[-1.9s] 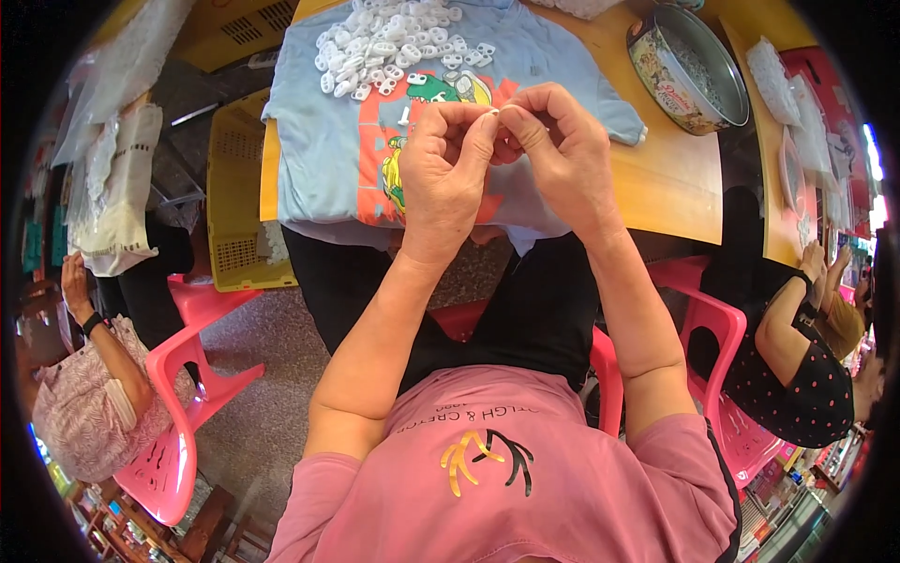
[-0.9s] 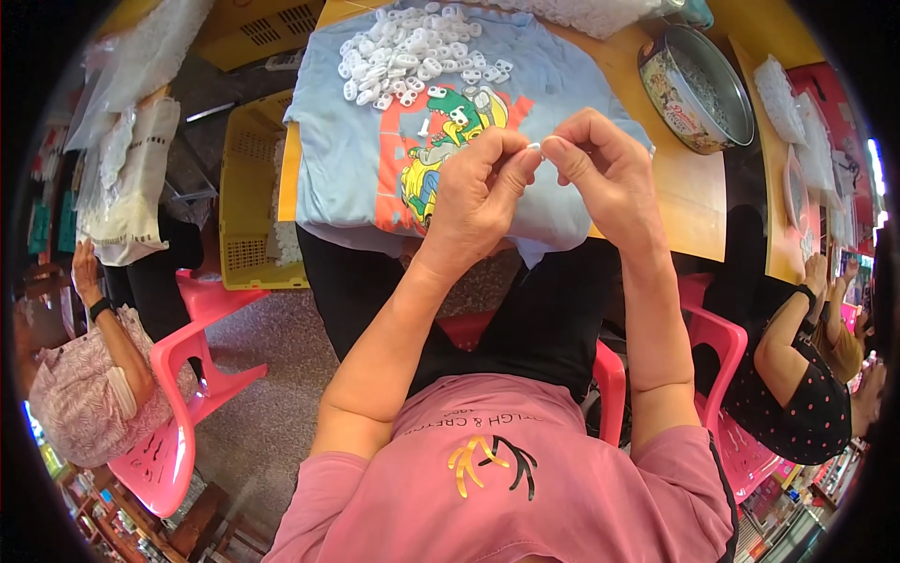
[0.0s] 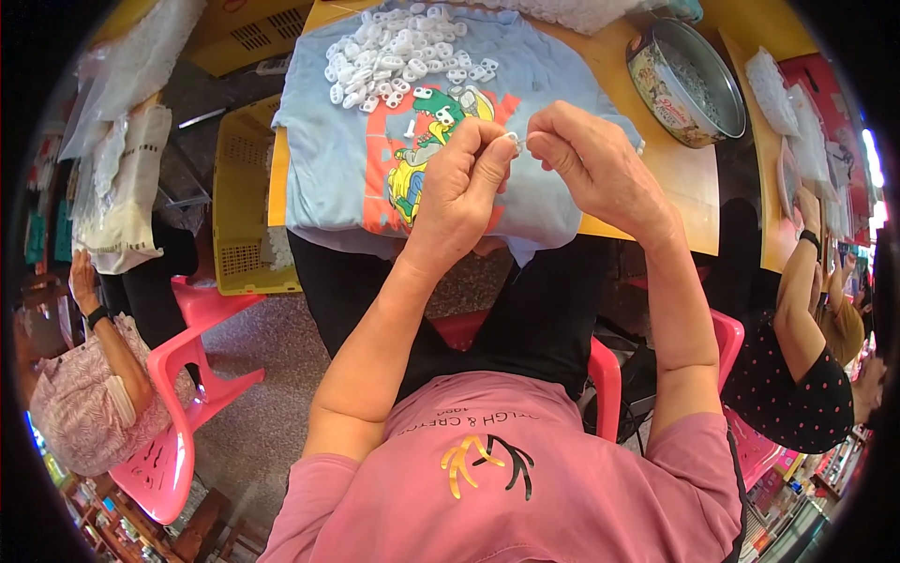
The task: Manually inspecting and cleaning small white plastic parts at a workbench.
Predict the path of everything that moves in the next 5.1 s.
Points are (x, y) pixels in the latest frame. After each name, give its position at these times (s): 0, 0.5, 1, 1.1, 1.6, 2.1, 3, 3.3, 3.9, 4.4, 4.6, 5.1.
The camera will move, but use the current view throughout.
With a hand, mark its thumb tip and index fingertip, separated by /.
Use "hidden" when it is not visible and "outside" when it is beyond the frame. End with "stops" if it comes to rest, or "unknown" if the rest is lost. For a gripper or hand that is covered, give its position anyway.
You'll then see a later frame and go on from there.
small white plastic insert: (512, 138) (522, 147) (517, 145) (515, 143) (511, 144) (513, 147) (497, 136) stops
white plastic two-hole shell: hidden hidden hidden hidden hidden (415, 72) (520, 115) (527, 116) (517, 124) (516, 124) (513, 123) (509, 127)
left hand: (509, 144)/(510, 151) (514, 155)/(515, 162) (511, 156)/(512, 159) (513, 152)/(512, 156) (508, 150)/(506, 158) (510, 153)/(507, 159) (493, 142)/(498, 140) (490, 142)/(494, 141) stops
right hand: (537, 138)/(545, 136) (540, 148)/(548, 146) (528, 147)/(537, 148) (526, 147)/(534, 147) (494, 64)/(496, 58) (432, 70)/(433, 55) (523, 126)/(518, 115) (537, 122)/(525, 100) (534, 134)/(518, 111) (533, 132)/(517, 111) (527, 135)/(517, 113) (524, 137)/(516, 114)

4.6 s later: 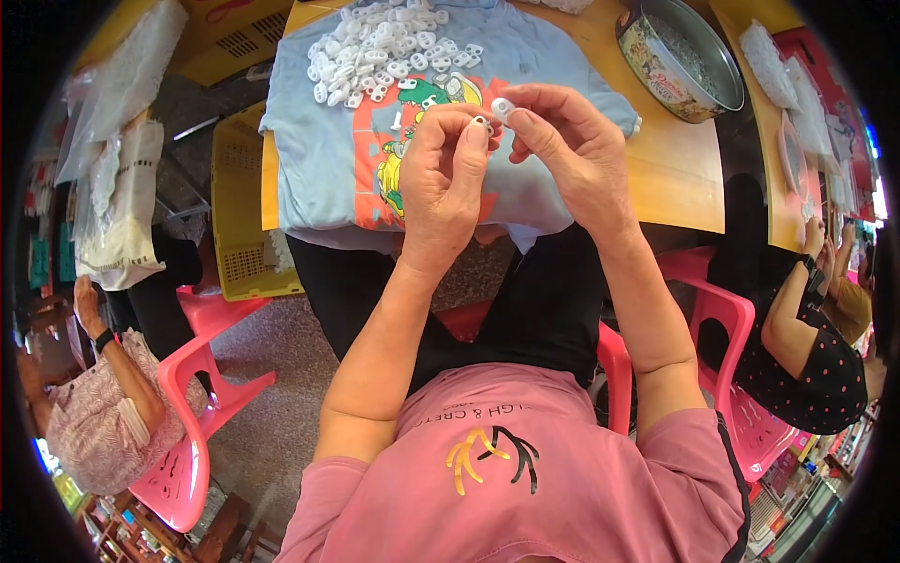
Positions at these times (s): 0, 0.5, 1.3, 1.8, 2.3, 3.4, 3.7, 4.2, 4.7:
white plastic two-hole shell: (502, 107) (498, 111) (477, 111) (478, 116) (479, 150) hidden hidden hidden hidden
left hand: (480, 129)/(484, 132) (482, 129)/(484, 133) (472, 123)/(474, 129) (480, 137)/(458, 95) (501, 163)/(507, 115) (538, 168)/(553, 153) (521, 156)/(535, 141) (494, 127)/(476, 107) (483, 126)/(480, 116)
right hand: (517, 118)/(506, 96) (515, 120)/(505, 97) (490, 124)/(481, 100) (507, 116)/(482, 99) (505, 149)/(494, 145) (418, 83)/(425, 68) (427, 69)/(433, 61) (512, 93)/(499, 109) (506, 119)/(503, 103)

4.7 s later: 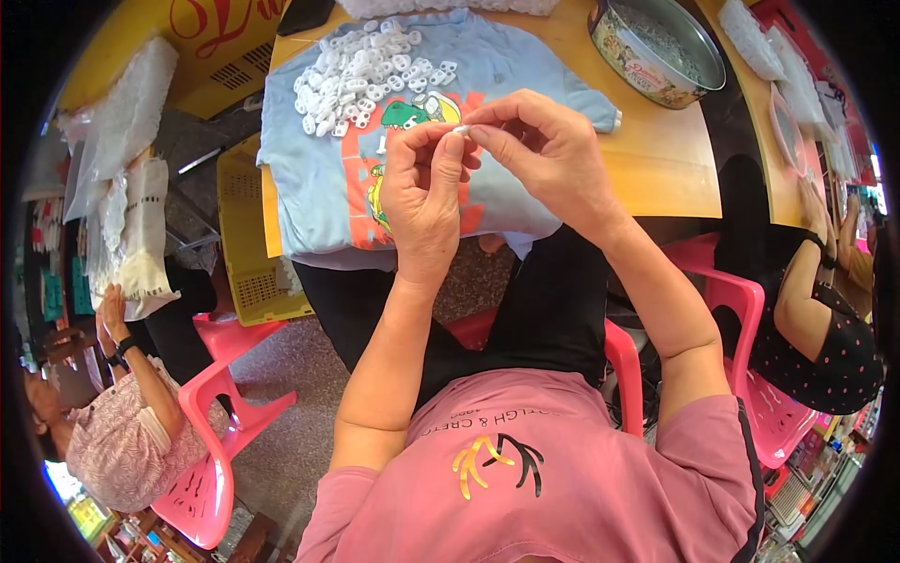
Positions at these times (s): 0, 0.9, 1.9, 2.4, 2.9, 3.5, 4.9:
small white plastic insert: (461, 129) (438, 116) (488, 154) (492, 155) (493, 159) (493, 158) (487, 145)
left hand: (458, 141)/(454, 132) (430, 134)/(433, 121) (481, 159)/(476, 151) (486, 163)/(483, 157) (487, 165)/(483, 158) (486, 165)/(482, 157) (481, 151)/(477, 144)
right hand: (479, 132)/(475, 116) (457, 119)/(466, 111) (523, 82)/(528, 73) (528, 89)/(522, 79) (537, 92)/(518, 84) (525, 82)/(523, 70) (522, 121)/(523, 113)

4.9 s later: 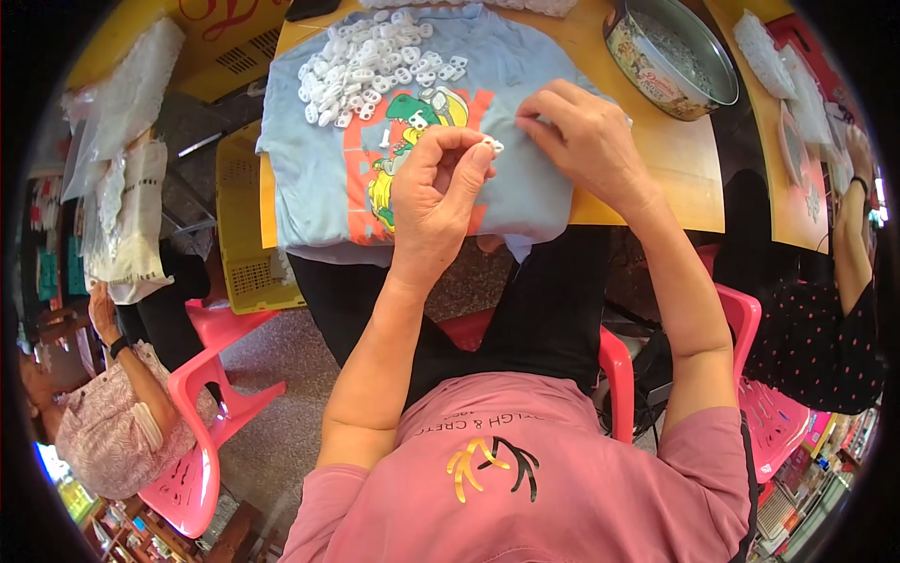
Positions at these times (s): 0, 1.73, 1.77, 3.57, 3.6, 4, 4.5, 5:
small white plastic insert: (494, 145) (498, 149) (498, 149) (487, 134) (487, 134) (473, 125) (479, 133) (479, 137)
left hand: (487, 150)/(484, 143) (494, 151)/(486, 149) (494, 152)/(487, 149) (481, 139)/(482, 135) (480, 139)/(482, 136) (470, 135)/(470, 131) (478, 141)/(478, 143) (478, 145)/(476, 147)
right hand: (530, 122)/(532, 114) (510, 139)/(495, 117) (511, 139)/(496, 117) (500, 150)/(506, 145) (500, 150)/(505, 143) (488, 142)/(487, 139) (504, 138)/(513, 127) (496, 147)/(504, 141)

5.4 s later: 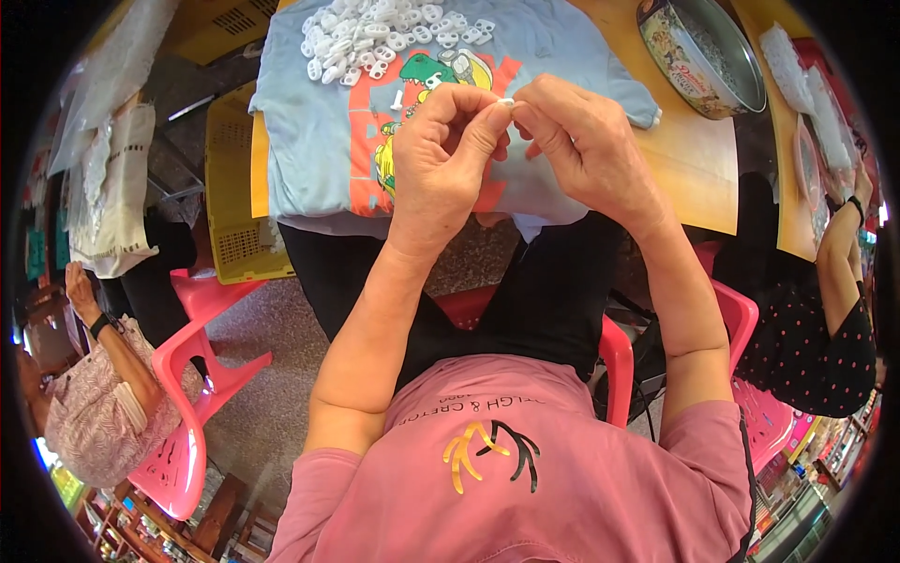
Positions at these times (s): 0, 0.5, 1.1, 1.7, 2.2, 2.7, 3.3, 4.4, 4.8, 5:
small white plastic insert: (506, 101) (504, 101) (509, 108) (510, 106) (517, 109) (519, 109) (504, 102) (498, 105) (489, 105) (488, 105)
white plastic two-hole shell: hidden hidden hidden hidden hidden hidden (518, 36) (525, 82) (518, 79) (516, 81)
left hand: (509, 110)/(504, 112) (504, 107)/(498, 113) (508, 116)/(500, 124) (509, 115)/(499, 124) (512, 115)/(504, 123) (515, 116)/(505, 122) (504, 114)/(498, 115) (491, 110)/(492, 101) (481, 111)/(483, 102) (479, 112)/(484, 102)
right hand: (522, 113)/(522, 109) (540, 111)/(554, 101) (529, 119)/(545, 118) (533, 110)/(540, 114) (463, 28)/(462, 17) (462, 30)/(464, 18) (535, 34)/(519, 25) (545, 82)/(535, 80) (543, 91)/(524, 73) (528, 100)/(523, 78)

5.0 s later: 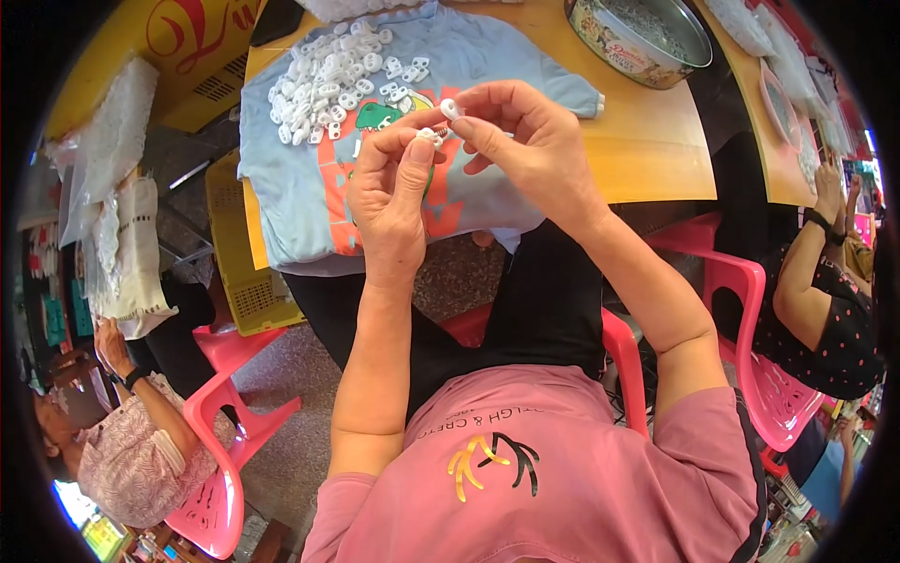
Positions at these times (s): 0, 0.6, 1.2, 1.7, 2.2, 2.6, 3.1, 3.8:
small white plastic insert: (429, 137) (438, 136) (429, 126) (428, 125) (423, 123) (424, 123) (422, 121) (409, 120)
white plastic two-hole shell: (450, 108) (463, 105) (452, 111) (443, 116) (446, 107) (444, 105) (434, 108) (411, 109)
left hand: (422, 145)/(425, 135) (434, 143)/(439, 136) (425, 134)/(428, 131) (427, 134)/(427, 131) (423, 131)/(423, 129) (421, 131)/(422, 129) (420, 130)/(421, 129) (410, 127)/(419, 129)

